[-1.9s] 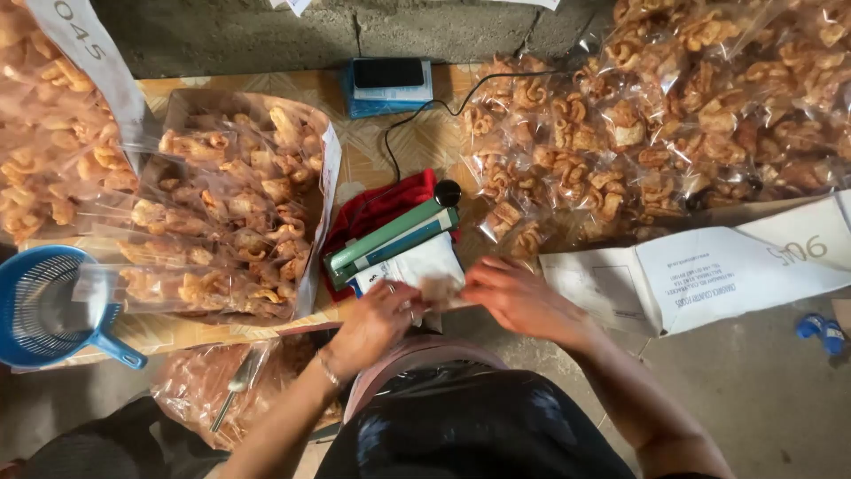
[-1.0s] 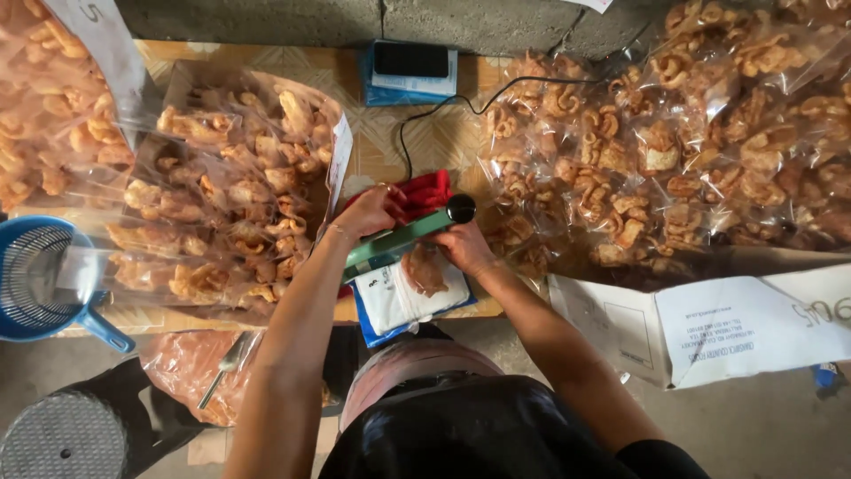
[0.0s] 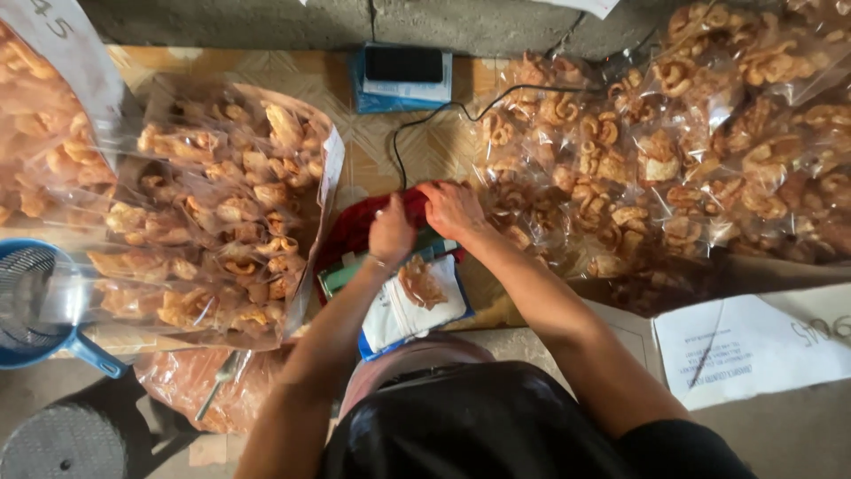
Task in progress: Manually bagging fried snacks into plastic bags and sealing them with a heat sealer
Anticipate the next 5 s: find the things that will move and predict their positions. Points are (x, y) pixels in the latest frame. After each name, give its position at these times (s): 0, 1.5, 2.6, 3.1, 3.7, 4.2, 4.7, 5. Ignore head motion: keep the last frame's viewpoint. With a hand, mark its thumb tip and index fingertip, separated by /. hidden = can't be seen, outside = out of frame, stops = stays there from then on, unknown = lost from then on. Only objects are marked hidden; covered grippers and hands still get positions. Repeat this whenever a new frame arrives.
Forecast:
small clear bag of fried snacks: hidden hidden hidden (242, 216) (428, 339) (420, 304) (419, 315) (421, 316)
left hand: (403, 220)/(394, 195) (400, 304)/(385, 293) (404, 309)/(412, 288) (290, 222)/(278, 209) (447, 343)/(450, 330) (438, 334)/(420, 267) (436, 351)/(423, 277) (433, 344)/(420, 290)
right hand: (427, 200)/(418, 188) (432, 237)/(445, 222) (419, 311)/(423, 292) (715, 256)/(648, 205) (420, 268)/(395, 258) (420, 321)/(441, 264) (437, 306)/(443, 297) (420, 340)/(427, 329)

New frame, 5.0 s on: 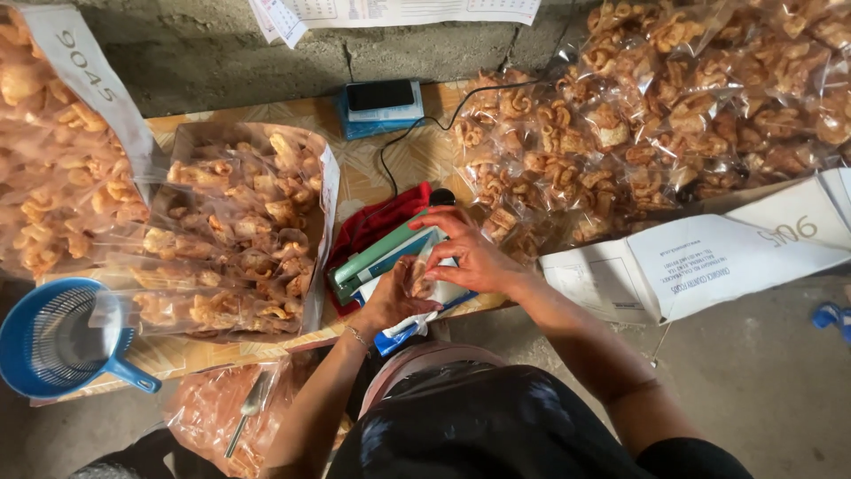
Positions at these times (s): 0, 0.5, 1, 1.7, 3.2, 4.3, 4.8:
small clear bag of fried snacks: (423, 277) (420, 276) (420, 281) (424, 284) (423, 275) (414, 258) (416, 264)
left hand: (440, 312)/(421, 267) (428, 310)/(418, 230) (412, 294)/(394, 305) (419, 294)/(414, 300) (394, 240)/(391, 223) (422, 249)/(407, 241) (430, 264)/(413, 248)
right hand: (422, 280)/(428, 273) (435, 261)/(436, 264) (444, 262)/(447, 270) (457, 293)/(466, 293) (423, 245)/(424, 247) (422, 200)/(408, 194) (421, 196)/(412, 194)

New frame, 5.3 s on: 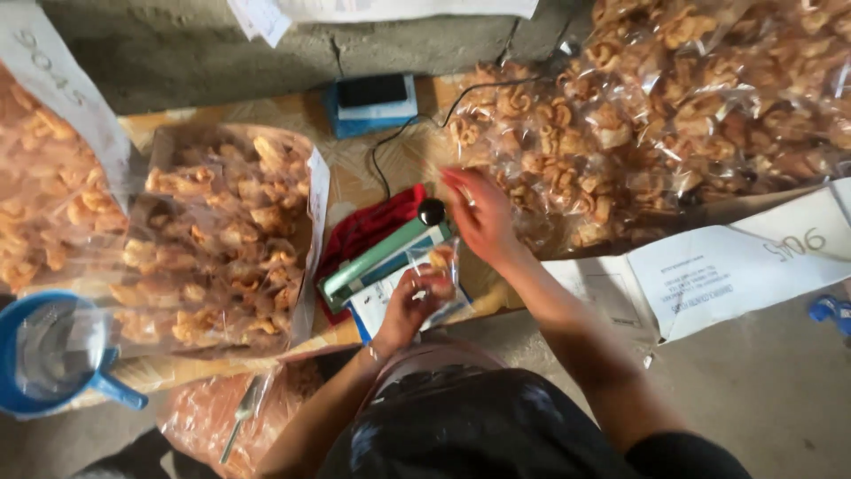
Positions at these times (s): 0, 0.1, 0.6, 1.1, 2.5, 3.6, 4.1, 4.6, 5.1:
small clear bag of fried snacks: (440, 267) (438, 271) (440, 295) (389, 319) (470, 276) hidden hidden hidden hidden
left hand: (426, 276)/(425, 263) (447, 302)/(445, 293) (432, 321)/(451, 318) (398, 341)/(404, 325) (425, 302)/(417, 270) (399, 297)/(406, 298) (397, 302)/(401, 302) stops
right hand: (449, 190)/(440, 171) (487, 218)/(493, 189) (439, 317)/(434, 281) (428, 233)/(428, 214) (455, 306)/(465, 307) (449, 217)/(456, 219) stops

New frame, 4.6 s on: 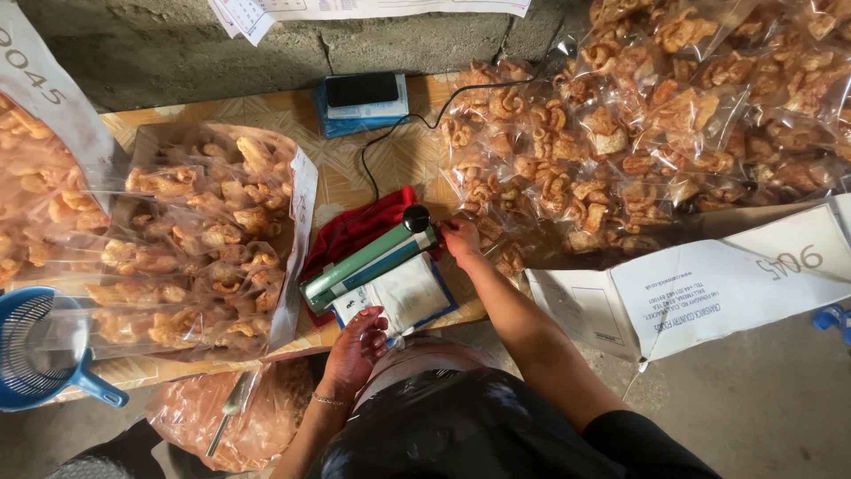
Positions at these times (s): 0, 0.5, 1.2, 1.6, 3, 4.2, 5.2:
left hand: (378, 310)/(380, 310) (378, 311)/(380, 311) (358, 281)/(360, 283) (384, 174)/(358, 137) (394, 200)/(382, 197) (340, 227)/(323, 209) (244, 284)/(226, 263)
right hand: (436, 221)/(441, 222) (434, 221)/(442, 222) (436, 220)/(444, 220) (453, 235)/(459, 221) (470, 279)/(464, 264) (430, 250)/(427, 243) (367, 279)/(361, 272)

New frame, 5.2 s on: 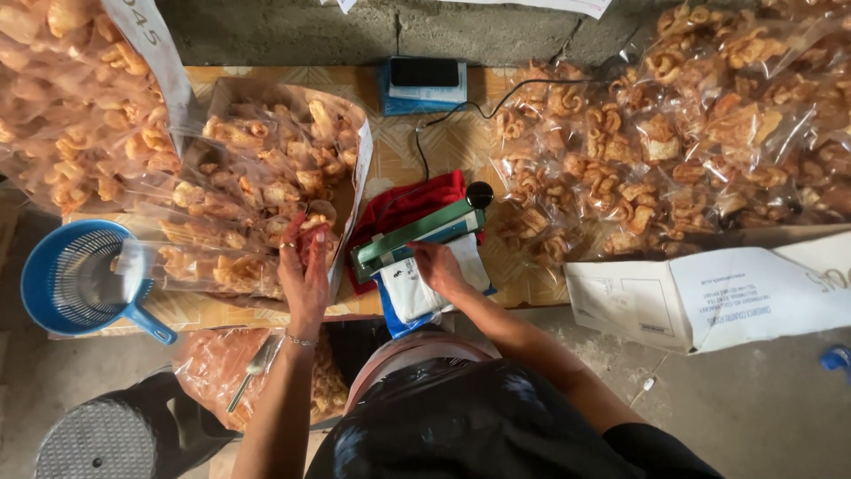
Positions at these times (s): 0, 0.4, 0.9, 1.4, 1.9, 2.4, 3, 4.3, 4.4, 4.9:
small clear bag of fried snacks: hidden hidden hidden hidden (319, 205) (467, 266) (477, 265) (463, 311) (456, 298) (448, 281)
left hand: (318, 234)/(302, 213) (314, 222)/(303, 203) (323, 222)/(324, 210) (316, 214)/(305, 209) (331, 228)/(332, 207) (459, 285)/(442, 207) (487, 310)/(469, 254) (435, 322)/(434, 327) (433, 279)/(430, 275) (422, 262)/(427, 249)
right hand: (413, 254)/(407, 247) (437, 240)/(444, 233) (486, 242)/(504, 255) (504, 266)/(515, 265) (455, 294)/(475, 249) (469, 287)/(504, 216) (473, 305)/(503, 230) (495, 304)/(493, 310) (482, 268)/(479, 265) (461, 242)/(456, 251)

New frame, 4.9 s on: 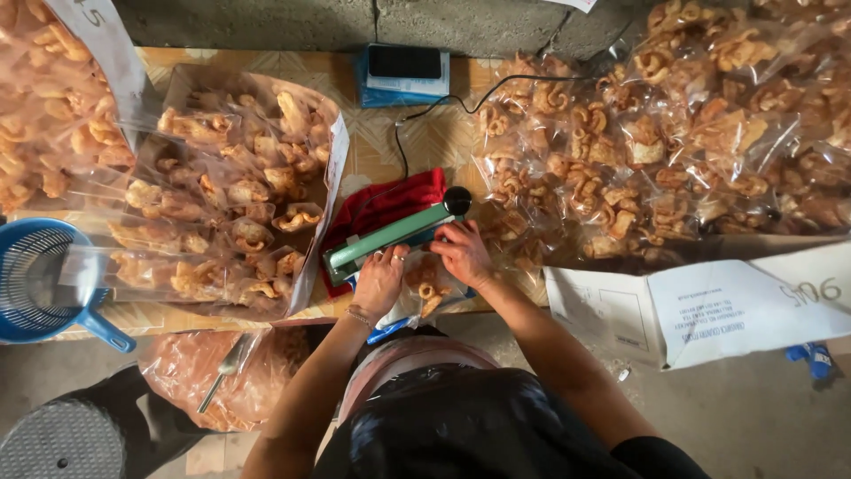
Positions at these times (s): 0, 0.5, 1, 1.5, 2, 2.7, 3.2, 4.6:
small clear bag of fried snacks: (425, 283) (421, 261) (422, 264) (434, 261) (421, 269) (433, 308) (415, 291) (422, 272)
left hand: (399, 263)/(405, 249) (397, 228)/(403, 207) (404, 220)/(418, 202) (463, 319)/(415, 223) (428, 333)/(433, 255) (429, 369)/(443, 328) (410, 324)/(416, 286) (387, 222)/(386, 194)
right hand: (439, 244)/(435, 253) (421, 228)/(416, 229) (428, 224)/(435, 221) (441, 279)/(447, 236) (457, 249)/(440, 225) (457, 288)/(457, 290) (440, 285)/(448, 288) (425, 241)/(412, 239)

